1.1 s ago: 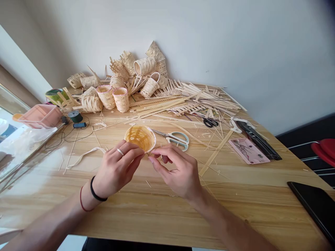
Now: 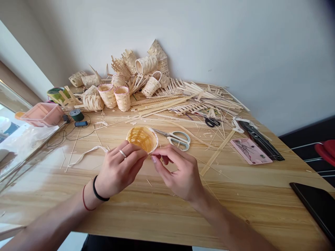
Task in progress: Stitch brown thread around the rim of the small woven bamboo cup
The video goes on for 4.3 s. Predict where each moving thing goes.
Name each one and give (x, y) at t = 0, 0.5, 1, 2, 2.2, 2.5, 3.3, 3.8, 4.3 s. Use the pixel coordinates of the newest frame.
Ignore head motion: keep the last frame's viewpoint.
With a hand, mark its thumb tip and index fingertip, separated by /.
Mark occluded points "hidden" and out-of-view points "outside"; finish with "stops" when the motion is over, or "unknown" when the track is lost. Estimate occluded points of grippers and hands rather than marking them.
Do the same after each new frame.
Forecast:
small woven bamboo cup: (142, 140) (142, 140) (142, 141) (135, 136) (128, 134) (119, 129) (118, 129) (114, 127) (120, 128)
brown thread: (150, 158) (150, 158) (150, 158) (153, 153) (155, 152) (152, 152) (160, 137) (148, 145) (166, 143)
left hand: (143, 156)/(146, 156) (143, 156)/(147, 156) (143, 157)/(147, 157) (137, 149)/(139, 150) (131, 144)/(133, 146) (122, 136)/(123, 138) (121, 136)/(123, 138) (116, 133)/(117, 135) (123, 138)/(124, 139)
right hand: (155, 156)/(151, 157) (155, 157)/(153, 160) (155, 156)/(153, 158) (163, 153)/(164, 156) (171, 147)/(171, 150) (181, 141)/(181, 143) (212, 125)/(213, 124) (246, 118)/(249, 118) (261, 116)/(263, 116)

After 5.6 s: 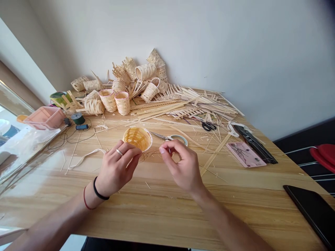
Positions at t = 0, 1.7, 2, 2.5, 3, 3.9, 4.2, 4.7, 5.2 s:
small woven bamboo cup: (137, 139) (130, 134) (137, 139) (146, 149) (148, 149) (150, 152) (151, 152) (147, 152) (147, 153)
brown thread: (152, 153) (193, 141) (190, 141) (159, 160) (192, 148) stops
left hand: (138, 153)/(142, 155) (126, 144)/(129, 147) (133, 150)/(136, 149) (137, 163)/(146, 165) (138, 164)/(146, 165) (142, 166)/(149, 168) (143, 167)/(148, 168) (144, 169)/(147, 170) (143, 169)/(148, 171)
right hand: (162, 148)/(162, 152) (278, 126)/(284, 133) (238, 121)/(235, 124) (170, 156)/(162, 140) (158, 162)/(152, 165) (161, 160)/(157, 162) (163, 158)/(158, 161) (164, 161)/(153, 169) (163, 162)/(153, 170)

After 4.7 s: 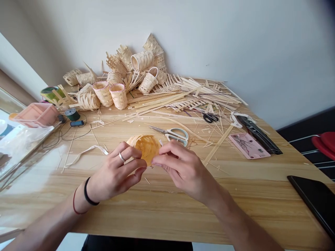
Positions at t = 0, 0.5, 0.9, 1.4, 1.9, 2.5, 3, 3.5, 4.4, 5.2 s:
left hand: (141, 166)/(145, 168) (141, 166)/(146, 168) (138, 160)/(144, 160) (138, 158)/(141, 156) (140, 160)/(142, 158) (139, 164)/(145, 169) (138, 165)/(146, 169) (138, 164)/(147, 169) (143, 167)/(148, 163) (144, 168)/(149, 162)
right hand: (163, 157)/(151, 166) (161, 158)/(151, 167) (159, 160)/(153, 162) (159, 161)/(152, 165) (159, 160)/(153, 167) (160, 159)/(149, 165) (159, 161)/(148, 167) (156, 161)/(146, 169) (158, 159)/(147, 152) (154, 159)/(146, 157)

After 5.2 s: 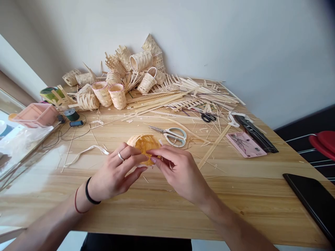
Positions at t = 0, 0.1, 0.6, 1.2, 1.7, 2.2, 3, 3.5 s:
small woven bamboo cup: (144, 148) (143, 149) (142, 148) (141, 145) (139, 142) (127, 125) (126, 124) (129, 125)
brown thread: (191, 143) (190, 144) (189, 144) (190, 144) (190, 144) (141, 142) (146, 145) (141, 145)
left hand: (143, 167)/(148, 160) (143, 166)/(147, 159) (142, 165)/(146, 158) (141, 163)/(144, 158) (137, 156)/(142, 156) (127, 131)/(130, 132) (125, 134)/(128, 135) (127, 137)/(130, 137)
right hand: (153, 157)/(144, 156) (153, 157)/(143, 158) (154, 156)/(146, 150) (157, 159)/(143, 162) (156, 157)/(146, 160) (143, 136)/(138, 141) (152, 129)/(146, 135) (140, 144)/(136, 138)

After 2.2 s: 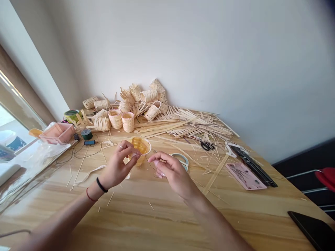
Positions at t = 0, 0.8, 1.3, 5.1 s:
small woven bamboo cup: (139, 149) (138, 147) (141, 149) (118, 138)
left hand: (139, 154)/(141, 155) (136, 157)/(139, 158) (138, 159)/(141, 160) (120, 143)/(121, 143)
right hand: (153, 160)/(148, 164) (161, 155)/(155, 159) (149, 167)/(146, 161) unknown

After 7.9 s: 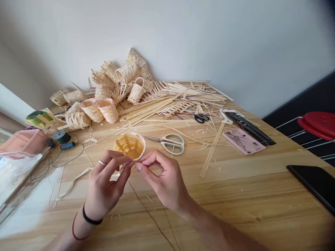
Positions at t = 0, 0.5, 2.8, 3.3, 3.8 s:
small woven bamboo cup: (130, 147) (127, 146) (103, 142) (99, 139) (124, 153)
brown thread: (149, 213) (151, 202) hidden hidden (168, 212)
left hand: (129, 163)/(133, 164) (127, 159)/(130, 160) (106, 144)/(101, 146) (102, 141)/(97, 143) (121, 157)/(121, 158)

